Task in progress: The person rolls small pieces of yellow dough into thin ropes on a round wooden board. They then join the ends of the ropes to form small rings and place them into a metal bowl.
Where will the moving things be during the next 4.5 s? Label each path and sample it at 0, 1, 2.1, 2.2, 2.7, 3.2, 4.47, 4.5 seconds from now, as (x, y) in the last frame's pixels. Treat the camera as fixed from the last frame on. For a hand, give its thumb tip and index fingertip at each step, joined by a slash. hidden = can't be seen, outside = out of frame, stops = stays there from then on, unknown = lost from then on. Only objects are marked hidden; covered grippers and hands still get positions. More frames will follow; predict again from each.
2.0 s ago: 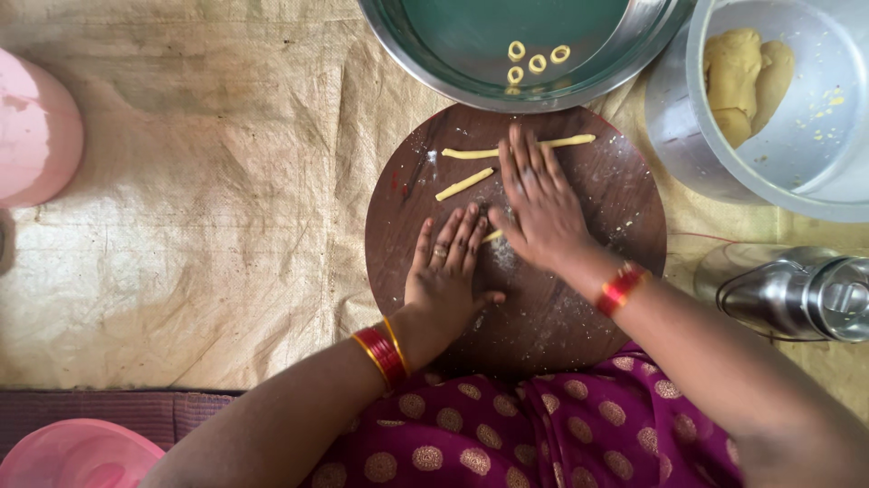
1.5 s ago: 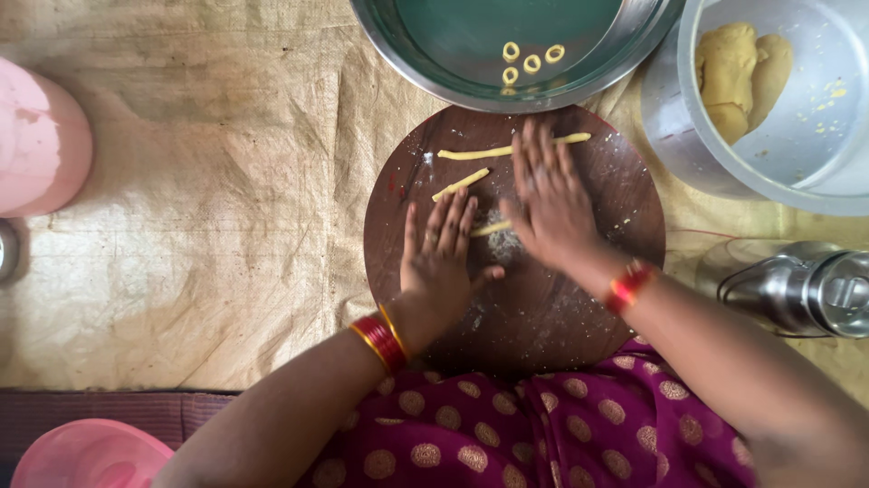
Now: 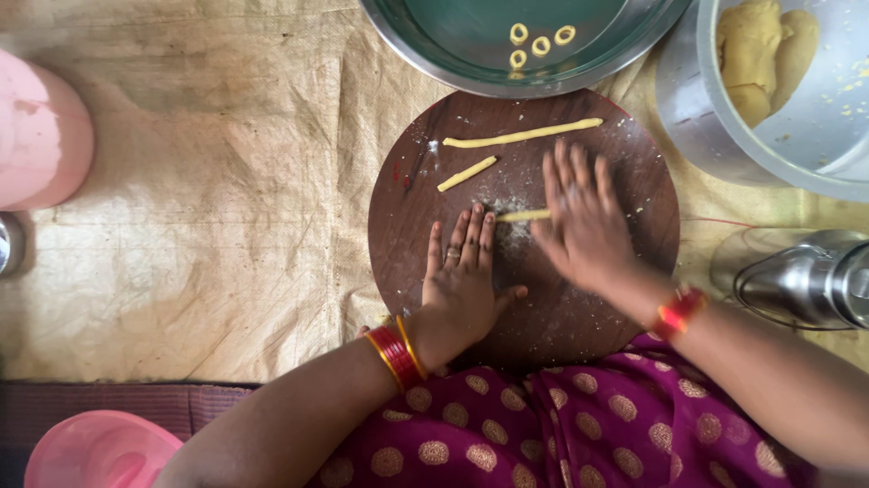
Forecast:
thin yellow dough rope: (524, 216) (535, 254) (509, 253) (510, 264) (520, 239) (518, 223) (534, 260) (533, 261)
left hand: (525, 289)/(488, 215) (464, 269)/(470, 262) (519, 300)/(485, 213) (508, 310)/(472, 231) (494, 277)/(487, 216) (496, 291)/(481, 222) (417, 282)/(407, 224) (415, 275)/(404, 222)
right hand: (534, 223)/(555, 158) (587, 247)/(588, 237) (515, 271)/(528, 202) (519, 294)/(530, 224) (524, 249)/(538, 176) (523, 200)/(540, 133) (483, 295)/(494, 223) (482, 300)/(493, 228)

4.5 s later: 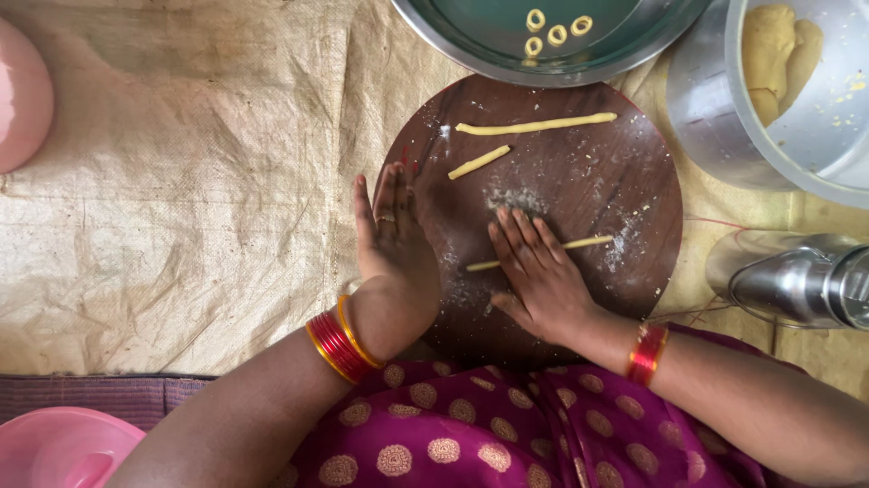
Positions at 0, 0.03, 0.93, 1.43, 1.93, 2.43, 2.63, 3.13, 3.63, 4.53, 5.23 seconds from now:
thin yellow dough rope: (539, 252) (538, 253) (537, 203) (542, 248) (542, 230) (535, 220) (529, 245) (523, 252) (527, 248) (525, 212) (526, 222)
left hand: (418, 270)/(409, 210) (416, 262)/(406, 207) (413, 257)/(407, 174) (410, 249)/(394, 168) (446, 254)/(402, 172) (421, 243)/(403, 177) (426, 245)/(406, 183) (429, 238)/(451, 226) (446, 253)/(452, 250) (537, 278)/(507, 176) (516, 280)/(487, 188)
right hand: (484, 286)/(499, 212) (483, 291)/(498, 217) (473, 182)/(505, 106) (486, 269)/(518, 193) (434, 246)/(455, 167) (425, 208)/(443, 138) (423, 258)/(424, 196) (593, 228)/(587, 215) (590, 250)/(589, 238) (514, 235)/(535, 158) (538, 258)/(554, 178)

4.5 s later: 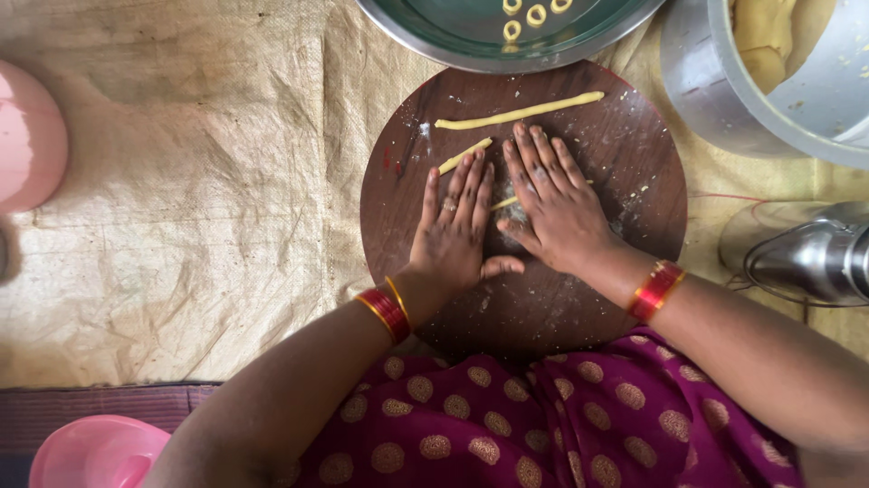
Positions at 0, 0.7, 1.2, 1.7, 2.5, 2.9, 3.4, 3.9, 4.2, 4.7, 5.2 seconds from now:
thin yellow dough rope: (508, 202) (510, 212) (516, 198) (512, 221) (509, 205) (517, 237) (513, 222) (508, 209) (505, 233) (501, 239) (493, 233)
left hand: (526, 267)/(488, 167) (504, 271)/(470, 181) (501, 244)/(466, 155) (454, 291)/(400, 183) (428, 289)/(362, 176) (402, 256)/(366, 171) (386, 279)/(340, 186) (393, 295)/(360, 187) (391, 281)/(361, 177) (388, 277)/(363, 174) (376, 238)/(363, 154)
right hand: (497, 226)/(513, 147) (523, 247)/(534, 165) (535, 224)/(546, 144) (510, 276)/(525, 187) (450, 223)/(466, 141) (438, 284)/(449, 197) (382, 260)/(389, 184) (369, 242)/(356, 178) (376, 278)/(355, 216) (373, 291)/(352, 226) (364, 285)/(343, 212)

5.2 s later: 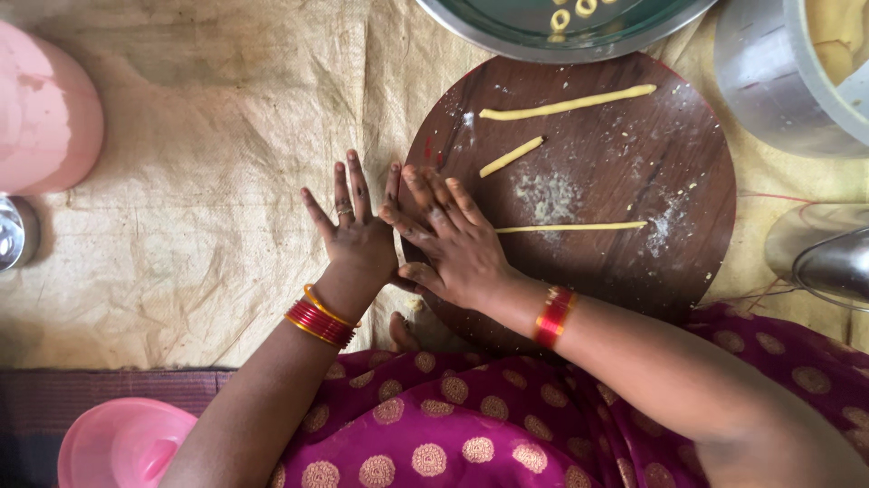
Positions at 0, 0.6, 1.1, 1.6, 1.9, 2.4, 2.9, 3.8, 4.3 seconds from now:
thin yellow dough rope: (535, 228) (538, 207) (549, 236) (539, 227) (544, 203) (560, 212) (557, 206) (549, 201) (555, 210)
left hand: (409, 229)/(402, 143) (441, 275)/(390, 155) (424, 238)/(389, 155) (392, 225)/(398, 155) (424, 282)/(393, 161) (488, 280)/(442, 176) (513, 277)/(475, 182) (511, 272)/(485, 192) (505, 269)/(479, 192)
right hand: (400, 277)/(381, 203) (455, 208)/(469, 135) (447, 282)/(467, 195) (419, 268)/(431, 181) (407, 216)/(414, 136) (569, 214)/(606, 139) (562, 225)/(583, 142) (568, 187)/(588, 109) (586, 207)/(603, 123)

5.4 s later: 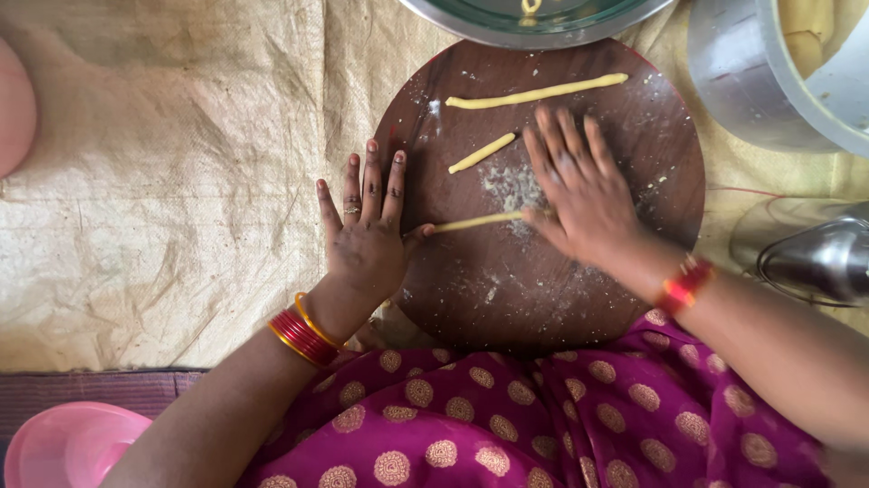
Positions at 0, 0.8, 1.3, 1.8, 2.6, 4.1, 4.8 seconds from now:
thin yellow dough rope: (508, 217) (521, 233) (532, 240) (532, 240) (512, 240) (524, 235) (520, 220)
short yellow dough piece: (482, 153) (482, 153) (482, 153) (525, 127) (545, 124) stops
left hand: (435, 228)/(395, 153) (441, 156)/(373, 70) (486, 248)/(492, 177) (492, 143)/(507, 141) (458, 247)/(436, 188) (456, 241)/(415, 157) (454, 259)/(418, 161)
right hand: (522, 209)/(535, 129) (573, 221)/(590, 124) (588, 182)/(586, 163) (678, 133)/(669, 123) (523, 221)/(536, 153) (486, 230)/(483, 158) (529, 179)/(532, 107)

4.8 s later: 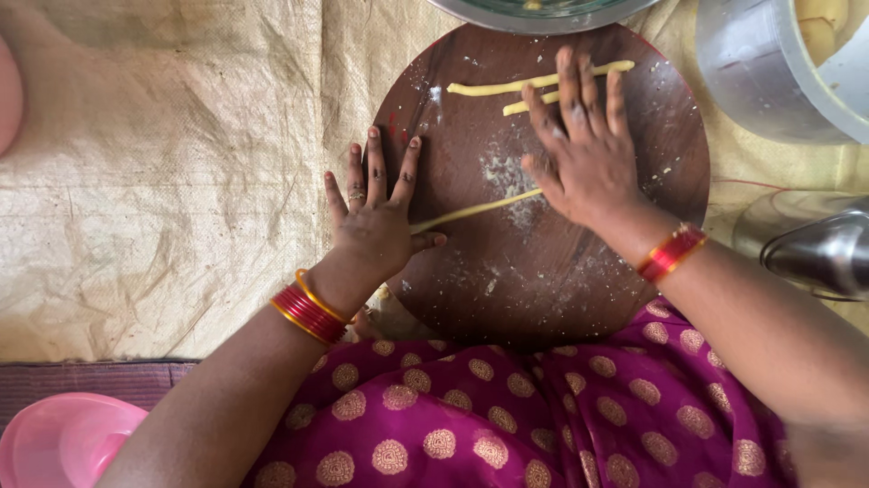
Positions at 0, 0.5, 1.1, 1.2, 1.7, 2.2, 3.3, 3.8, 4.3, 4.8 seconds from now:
thin yellow dough rope: (516, 198) (522, 195) (522, 212) (528, 201) (525, 207) (529, 207) (528, 194) (531, 209) (523, 202) (525, 212)
left hand: (449, 240)/(414, 138) (445, 237)/(414, 136) (444, 239)/(415, 137) (445, 237)/(415, 135) (445, 238)/(414, 137) (446, 246)/(410, 140) (438, 237)/(413, 138) (439, 238)/(412, 139) (435, 237)/(410, 137) (431, 244)/(383, 133)
right hand: (526, 158)/(531, 85) (528, 145)/(534, 74) (572, 185)/(580, 108) (558, 162)/(563, 88) (570, 180)/(566, 109) (673, 122)/(686, 32) (566, 130)/(559, 59) (582, 169)/(596, 94) (497, 190)/(488, 119) (410, 236)/(398, 166)

